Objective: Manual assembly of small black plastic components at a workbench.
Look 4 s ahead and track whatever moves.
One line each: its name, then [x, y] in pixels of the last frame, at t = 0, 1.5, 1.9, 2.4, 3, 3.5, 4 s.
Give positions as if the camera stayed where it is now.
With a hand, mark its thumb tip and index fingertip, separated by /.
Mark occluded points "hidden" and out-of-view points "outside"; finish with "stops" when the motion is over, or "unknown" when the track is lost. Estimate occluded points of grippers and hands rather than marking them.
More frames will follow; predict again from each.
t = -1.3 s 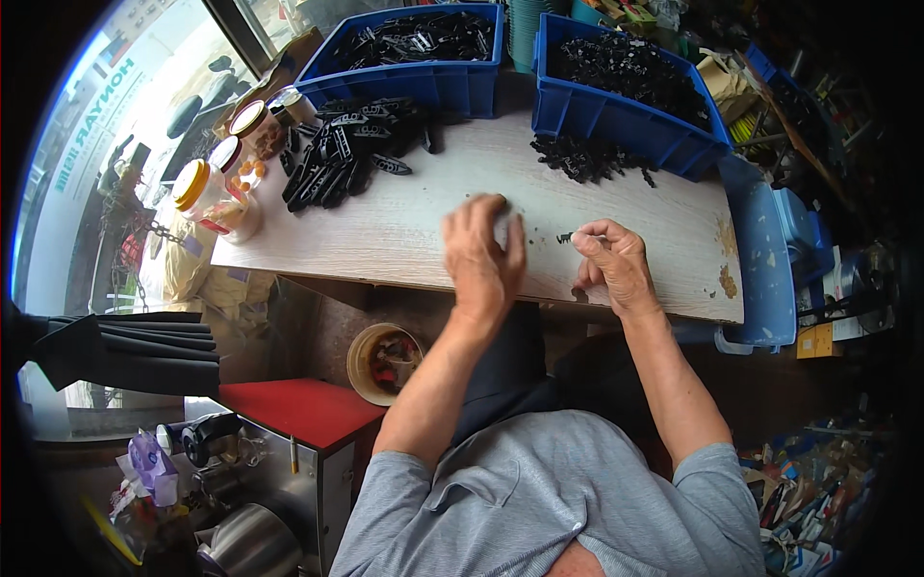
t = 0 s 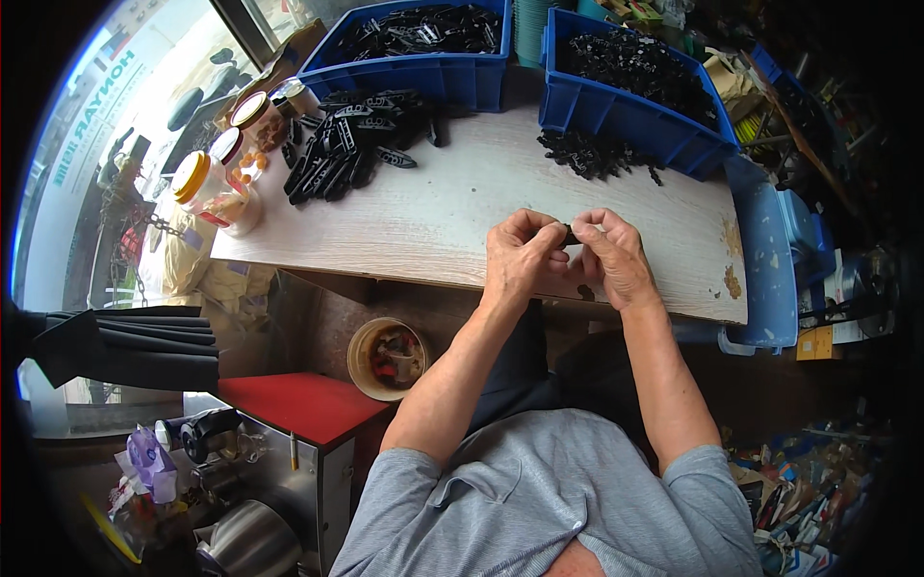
long black plastic housing: [397, 157] [472, 184] [480, 196] [480, 196] [480, 196] [480, 196] [501, 199]
small black plastic insert: [655, 176] [655, 176] [655, 176] [650, 182] [593, 215] [583, 220] [585, 220]
left hand: [559, 225]/[558, 229] [457, 199]/[473, 159] [477, 215]/[467, 186] [564, 243]/[562, 227] [582, 215]/[584, 216] [542, 210]/[530, 193] [494, 215]/[492, 201]
right hand: [578, 222]/[578, 232] [702, 204]/[700, 213] [661, 182]/[666, 187] [657, 187]/[658, 193] [609, 208]/[601, 221] [596, 218]/[596, 220] [598, 214]/[598, 220]

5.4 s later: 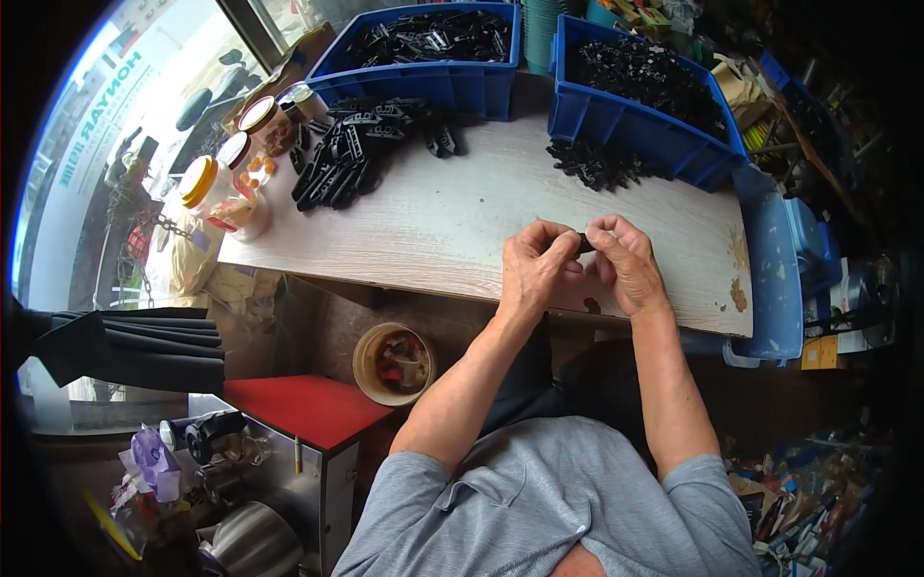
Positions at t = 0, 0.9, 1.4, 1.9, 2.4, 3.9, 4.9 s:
long black plastic housing: [580, 242] [575, 243] [659, 214] hidden hidden hidden hidden
long black plastic housing: hidden hidden [477, 162] [508, 189] [514, 195] [518, 198] [576, 233]
small black plastic insert: hidden hidden hidden hidden [663, 176] [600, 230] [599, 226]
left hand: [573, 232]/[574, 240] [459, 163]/[452, 135] [467, 187]/[474, 156] [493, 215]/[513, 193] [494, 215]/[515, 197] [591, 224]/[594, 230] [583, 241]/[580, 227]
right hand: [594, 229]/[593, 239] [594, 229]/[601, 253] [675, 212]/[668, 228] [696, 194]/[691, 199] [666, 178]/[667, 175] [605, 241]/[607, 232] [608, 225]/[606, 225]

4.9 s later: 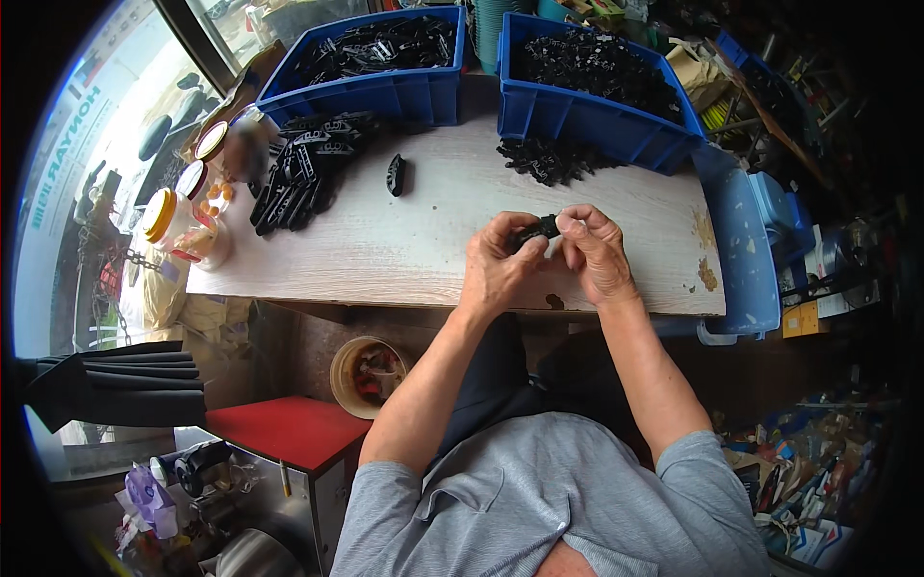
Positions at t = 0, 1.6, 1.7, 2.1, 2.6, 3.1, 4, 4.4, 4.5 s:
long black plastic housing: [531, 232] [539, 231] [538, 231] [542, 234] [543, 239] [567, 222] hidden hidden hidden
long black plastic housing: [396, 175] [396, 175] [396, 175] [396, 175] [396, 175] [396, 175] [462, 208] stops
left hand: [540, 239]/[535, 225] [532, 219]/[532, 224] [532, 219]/[532, 224] [538, 223]/[536, 227] [535, 227]/[537, 229] [457, 188]/[443, 183] [459, 220]/[442, 186] [444, 257]/[440, 244] [445, 258]/[441, 244]
right hand: [563, 221]/[562, 221] [549, 213]/[551, 234] [549, 212]/[551, 235] [550, 214]/[551, 238] [550, 221]/[557, 242] [589, 210]/[588, 231] [607, 174]/[607, 176] [591, 171]/[590, 169] [591, 171]/[589, 168]

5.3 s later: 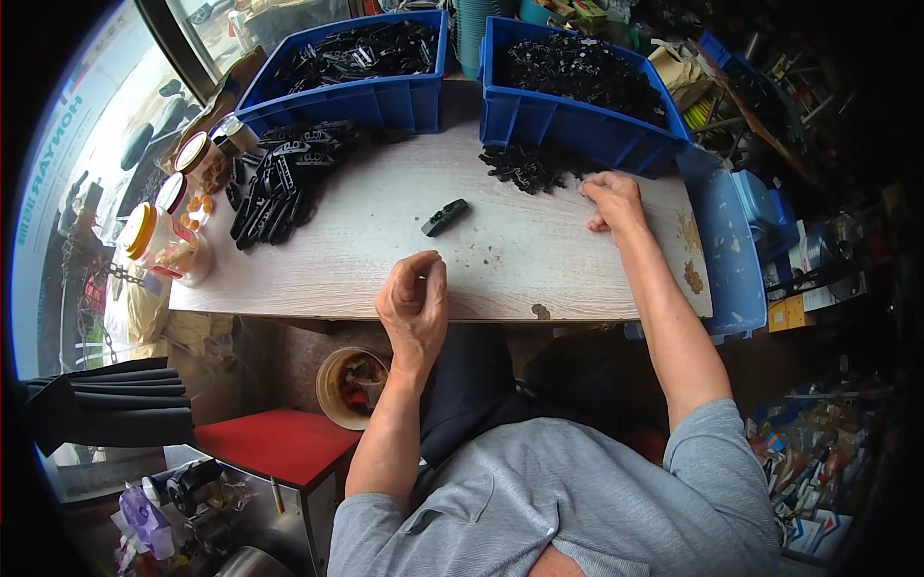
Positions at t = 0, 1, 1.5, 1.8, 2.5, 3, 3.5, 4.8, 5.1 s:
long black plastic housing: [445, 218] [445, 218] [493, 233] [509, 245] [524, 245] [518, 249] [580, 216] hidden hidden
small black plastic insert: [582, 179] [537, 234] [535, 224] hidden hidden hidden hidden hidden hidden
left hand: [438, 267]/[434, 259] [530, 230]/[529, 238] [498, 243]/[487, 226] [517, 248]/[515, 236] [517, 234]/[517, 241] [508, 237]/[511, 244] [390, 156]/[388, 129] [445, 199]/[437, 188] [451, 253]/[447, 242]
right hand: [582, 183]/[583, 186] [548, 236]/[546, 235] [549, 227]/[547, 226] [538, 236]/[536, 234] [530, 230]/[529, 234] [524, 233]/[539, 260] [601, 209]/[599, 239] [600, 175]/[604, 175] [605, 177]/[607, 178]

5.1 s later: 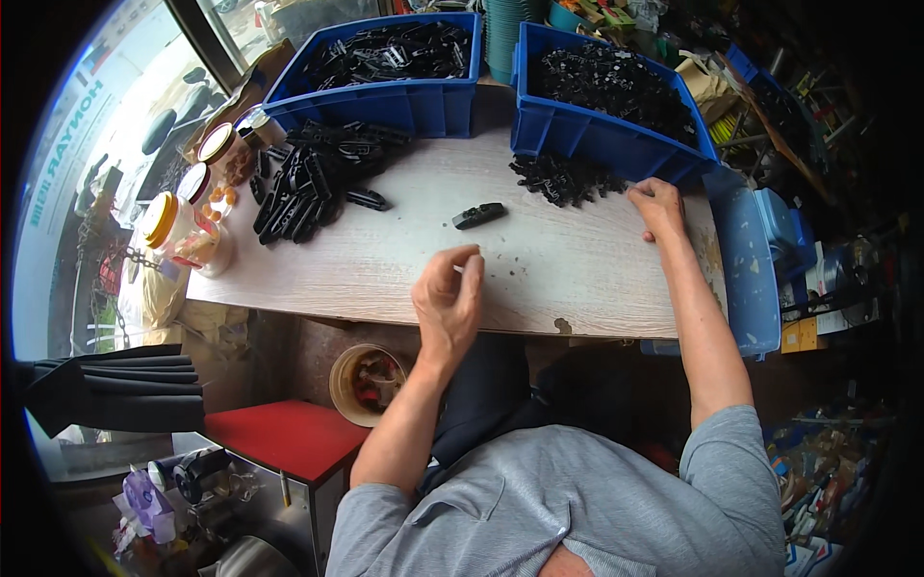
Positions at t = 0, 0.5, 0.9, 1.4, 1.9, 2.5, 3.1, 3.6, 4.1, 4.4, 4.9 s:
long black plastic housing: [479, 215] [479, 215] [479, 215] [479, 215] [484, 214] [553, 257] [566, 259] [558, 258] [625, 229] [703, 214] hidden
small black plastic insert: [628, 185] [631, 189] [592, 231] [580, 241] [573, 245] hidden hidden hidden hidden hidden hidden
long black plastic housing: [367, 198] [367, 198] [367, 198] [367, 198] [367, 198] [367, 198] [367, 198] [367, 198] [377, 204] [404, 194] [416, 211]
left hand: [477, 262]/[474, 251] [512, 282]/[509, 274] [580, 253]/[575, 227] [568, 233]/[573, 238] [488, 218]/[473, 194] [565, 266]/[559, 252] [561, 249]/[560, 251] [552, 251]/[553, 251] [392, 203]/[371, 187] [399, 206]/[392, 200] [419, 219]/[397, 203]
right hand: [631, 192]/[633, 193] [632, 193]/[633, 195] [605, 229]/[602, 240] [598, 236]/[588, 243] [586, 246]/[586, 246] [581, 245]/[579, 243] [572, 250]/[571, 246] [567, 243]/[578, 267] [642, 223]/[640, 246] [694, 219]/[688, 228] [626, 185]/[628, 187]

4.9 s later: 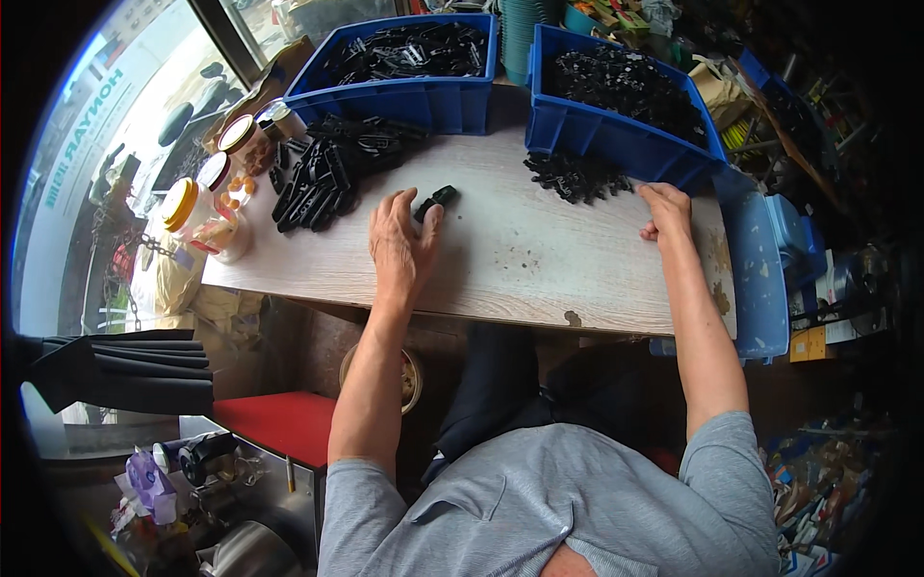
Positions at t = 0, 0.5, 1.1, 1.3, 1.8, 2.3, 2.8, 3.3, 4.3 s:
long black plastic housing: [435, 202] [437, 202] [437, 202] [437, 202] [437, 202] [515, 232] [544, 251] [549, 243] [553, 248]
small black plastic insert: hidden [628, 183] [593, 219] [593, 232] [568, 237] [564, 229] hidden hidden hidden
left hand: [437, 210]/[417, 195] [440, 254]/[436, 245] [591, 224]/[588, 213] [588, 221]/[588, 228] [490, 211]/[473, 193] [520, 241]/[512, 225] [560, 257]/[557, 247] [543, 237]/[545, 237] [355, 169]/[345, 159]
right hand: [640, 185]/[642, 187] [630, 180]/[631, 184] [603, 220]/[604, 230] [598, 225]/[595, 231] [579, 239]/[579, 240] [579, 230]/[576, 230] [566, 243]/[566, 241] [560, 232]/[563, 246] [573, 236]/[585, 256]

